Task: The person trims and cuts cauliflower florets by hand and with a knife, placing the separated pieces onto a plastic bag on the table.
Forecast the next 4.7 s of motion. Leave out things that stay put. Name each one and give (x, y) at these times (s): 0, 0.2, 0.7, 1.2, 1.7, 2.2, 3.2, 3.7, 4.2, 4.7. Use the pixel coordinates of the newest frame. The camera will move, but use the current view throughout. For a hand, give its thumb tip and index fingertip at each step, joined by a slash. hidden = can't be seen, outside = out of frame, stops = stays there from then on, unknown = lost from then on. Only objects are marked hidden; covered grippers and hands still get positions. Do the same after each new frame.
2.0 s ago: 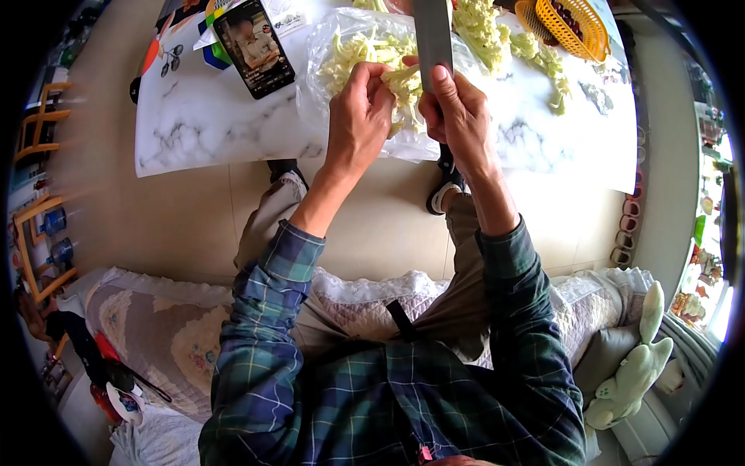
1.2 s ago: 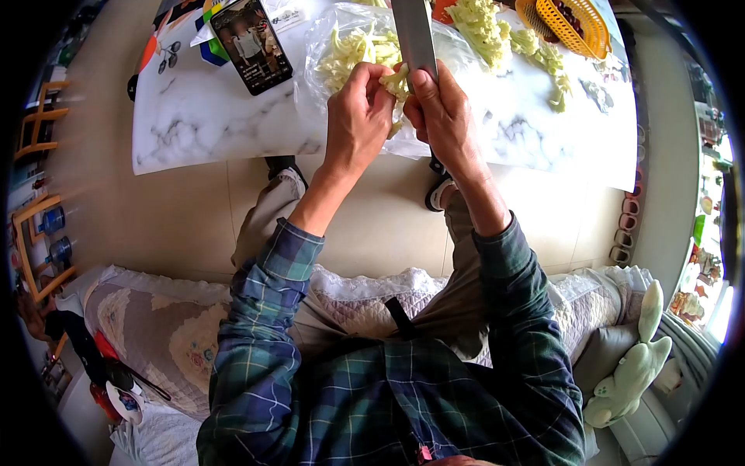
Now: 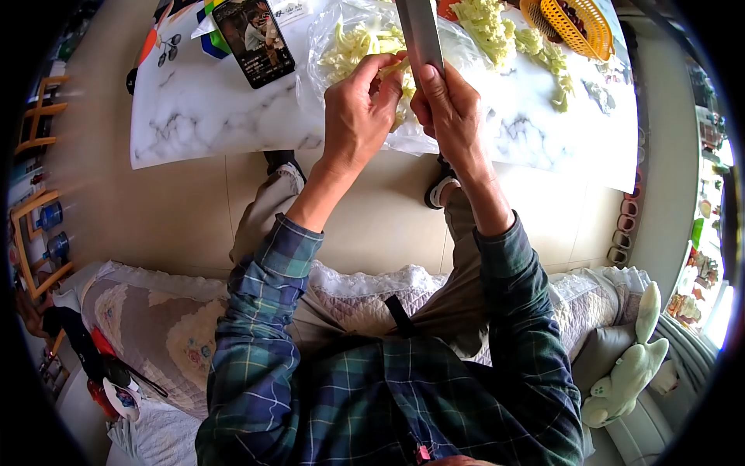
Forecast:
kitchen knife with black handle: (425, 52) (423, 53) (420, 41) (419, 39) (412, 40) (433, 42) (467, 43) (437, 41) (455, 52) (441, 50)
cauliflower floret with stalk: (399, 75) (404, 78) (403, 79) (398, 75) (401, 73) (397, 74) (383, 73) (393, 62) (416, 72) (417, 69)
left hand: (403, 73)/(397, 60) (400, 76)/(396, 60) (394, 80)/(397, 66) (399, 83)/(389, 67) (394, 78)/(389, 76) (390, 67)/(390, 65) (372, 48)/(393, 72) (393, 53)/(407, 57) (408, 79)/(407, 72) (401, 74)/(401, 73)
right hand: (421, 69)/(409, 76) (419, 71)/(410, 76) (412, 76)/(408, 75) (416, 70)/(408, 70) (412, 73)/(407, 74) (439, 54)/(411, 66) (457, 59)/(441, 59) (412, 72)/(414, 76) (433, 73)/(428, 73) (406, 86)/(419, 69)

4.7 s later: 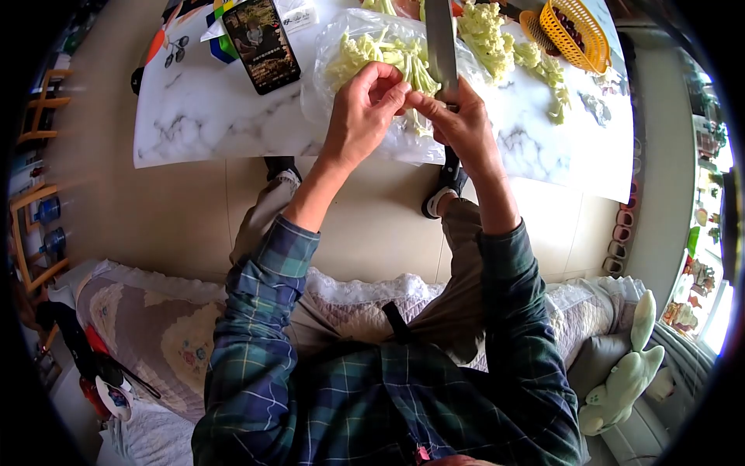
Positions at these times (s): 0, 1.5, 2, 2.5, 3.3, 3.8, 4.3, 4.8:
kitchen knife with black handle: (442, 64) (458, 65) (454, 71) (463, 65) (444, 66) (437, 73) (434, 65) (450, 66)
left hand: (404, 86)/(403, 84) (406, 80)/(413, 92) (407, 94)/(405, 104) (419, 97)/(415, 106) (401, 88)/(394, 77) (402, 94)/(403, 87) (412, 92)/(405, 83) (421, 96)/(419, 72)
right hand: (408, 98)/(420, 81) (421, 90)/(426, 73) (423, 88)/(425, 81) (429, 93)/(430, 87) (444, 81)/(427, 83) (434, 87)/(428, 78) (430, 80)/(440, 71) (453, 74)/(445, 76)

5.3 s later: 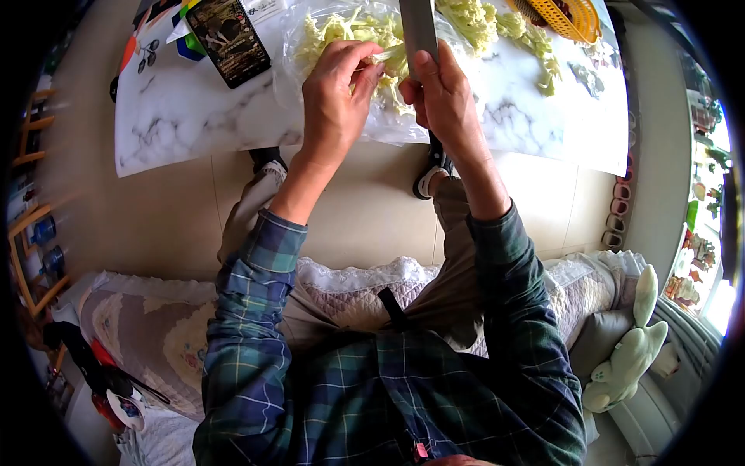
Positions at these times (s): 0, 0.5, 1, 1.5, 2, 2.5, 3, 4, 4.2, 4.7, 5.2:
kitchen knife with black handle: (420, 42) (417, 42) (431, 26) (422, 40) (416, 40) (429, 36) (365, 81) (385, 75) (383, 68) (357, 83) (431, 33)
cauliflower floret with stalk: (390, 58) (392, 63) (392, 69) (391, 75) (398, 100) (380, 92) (376, 89) (368, 83) (368, 82) (375, 75) (382, 67)
left hand: (378, 67)/(375, 50) (387, 70)/(387, 53) (354, 39)/(339, 1) (416, 83)/(401, 71) (413, 91)/(422, 96) (388, 85)/(383, 93) (395, 98)/(388, 91) (389, 96)/(386, 88) (384, 92)/(381, 89) (389, 102)/(380, 76) (398, 74)/(387, 60)
right hand: (421, 53)/(409, 57) (413, 54)/(414, 57) (432, 45)/(430, 58) (432, 52)/(413, 67) (429, 61)/(408, 78) (422, 76)/(413, 67) (410, 107)/(402, 66) (429, 110)/(423, 76) (425, 110)/(420, 76) (407, 115)/(399, 76) (410, 70)/(404, 57)

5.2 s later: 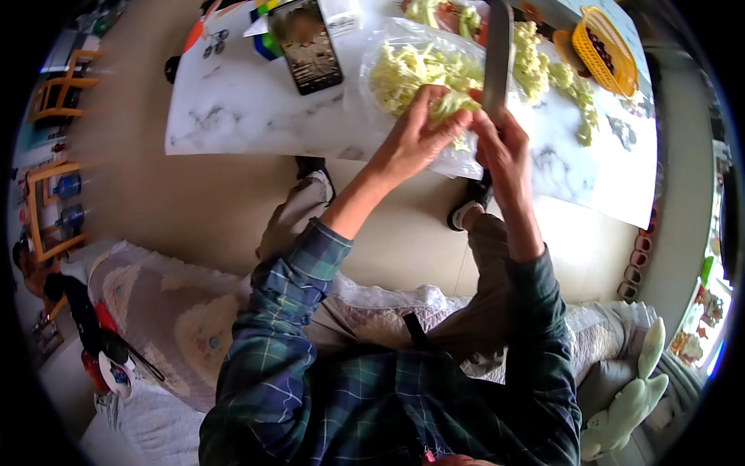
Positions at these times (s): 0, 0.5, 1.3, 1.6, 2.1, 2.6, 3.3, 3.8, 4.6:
kitchen knife with black handle: (497, 82) (487, 88) (476, 94) (479, 94) (478, 96) (497, 88) (485, 91) stops
cauliflower floret with stalk: (452, 106) (451, 97) (450, 116) (450, 115) (452, 122) (481, 110) (458, 98) (476, 117) (440, 92)
left hand: (467, 116)/(455, 99) (451, 101)/(453, 87) (446, 114)/(440, 105) (449, 111)/(445, 97) (444, 113)/(453, 114) (437, 87)/(440, 71) (455, 104)/(451, 101) (427, 86)/(428, 75) (452, 97)/(459, 83)
right hand: (476, 113)/(470, 99) (463, 107)/(461, 110) (456, 115)/(461, 121) (460, 114)/(462, 116) (467, 121)/(463, 126) (492, 103)/(479, 106) (469, 106)/(459, 93) (480, 111)/(471, 115) (476, 103)/(463, 100)

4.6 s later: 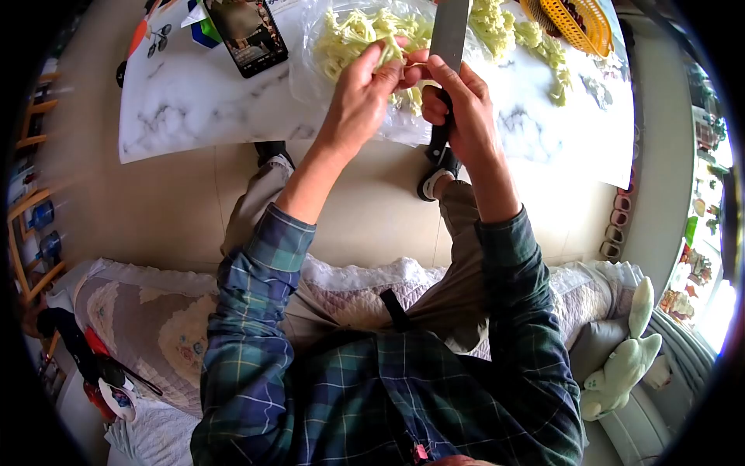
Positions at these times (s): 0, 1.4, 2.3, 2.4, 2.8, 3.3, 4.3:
kitchen knife with black handle: (447, 49) (384, 73) (372, 73) (377, 72) (393, 56) (367, 67) (427, 64)
cauliflower floret with stalk: (391, 54) (377, 83) (380, 72) (380, 71) (382, 66) (379, 69) (374, 74)
left hand: (404, 57)/(412, 42) (398, 90)/(404, 94) (393, 82)/(400, 83) (395, 82)/(400, 83) (383, 63)/(395, 60) (386, 75)/(390, 76) (378, 66)/(382, 66)
right hand: (433, 61)/(418, 60) (426, 105)/(422, 67) (417, 110)/(415, 67) (419, 107)/(417, 68) (424, 99)/(426, 61) (411, 104)/(411, 62) (442, 93)/(439, 68)

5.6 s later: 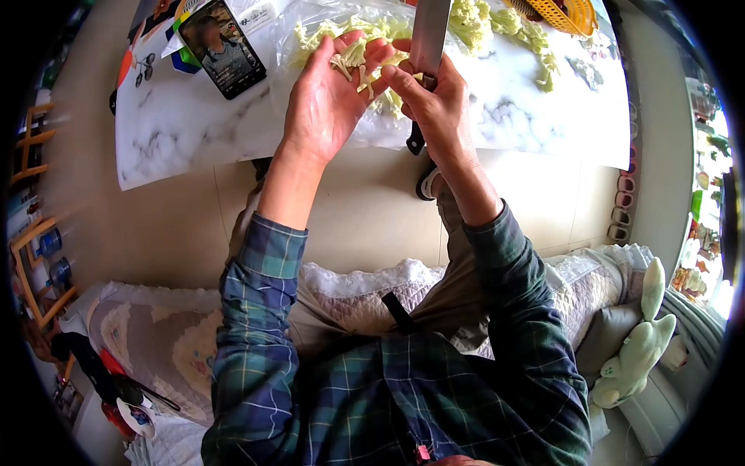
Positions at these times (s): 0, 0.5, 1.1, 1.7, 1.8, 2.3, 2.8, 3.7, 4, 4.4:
kitchen knife with black handle: (426, 49) (390, 39) (381, 28) (379, 29) (378, 30) (398, 26) (487, 41) (484, 11) (549, 57) (607, 106)
cauliflower floret with stalk: (354, 61) (364, 61) (369, 57) (350, 47) (345, 46) hidden hidden hidden hidden hidden
clear plastic bag with cut cauliflower: (361, 61) (361, 61) (361, 61) (361, 61) (361, 61) (361, 61) (361, 61) (346, 53) (364, 56) (404, 61)
left hand: (328, 37)/(361, 36) (364, 54)/(374, 32) (371, 63)/(380, 42) (358, 48)/(358, 43) (344, 42)/(351, 41) (348, 42)/(343, 13) (367, 68)/(399, 69) (275, 40)/(269, 29) (304, 44)/(277, 24) (321, 26)/outside
right hand: (391, 61)/(395, 52) (397, 43)/(380, 76) (383, 60)/(381, 58) (379, 48)/(367, 58) (380, 45)/(365, 52) (400, 34)/(383, 58) (462, 70)/(475, 61) (452, 21)/(453, 12) (530, 56)/(525, 52) (604, 96)/(595, 88)

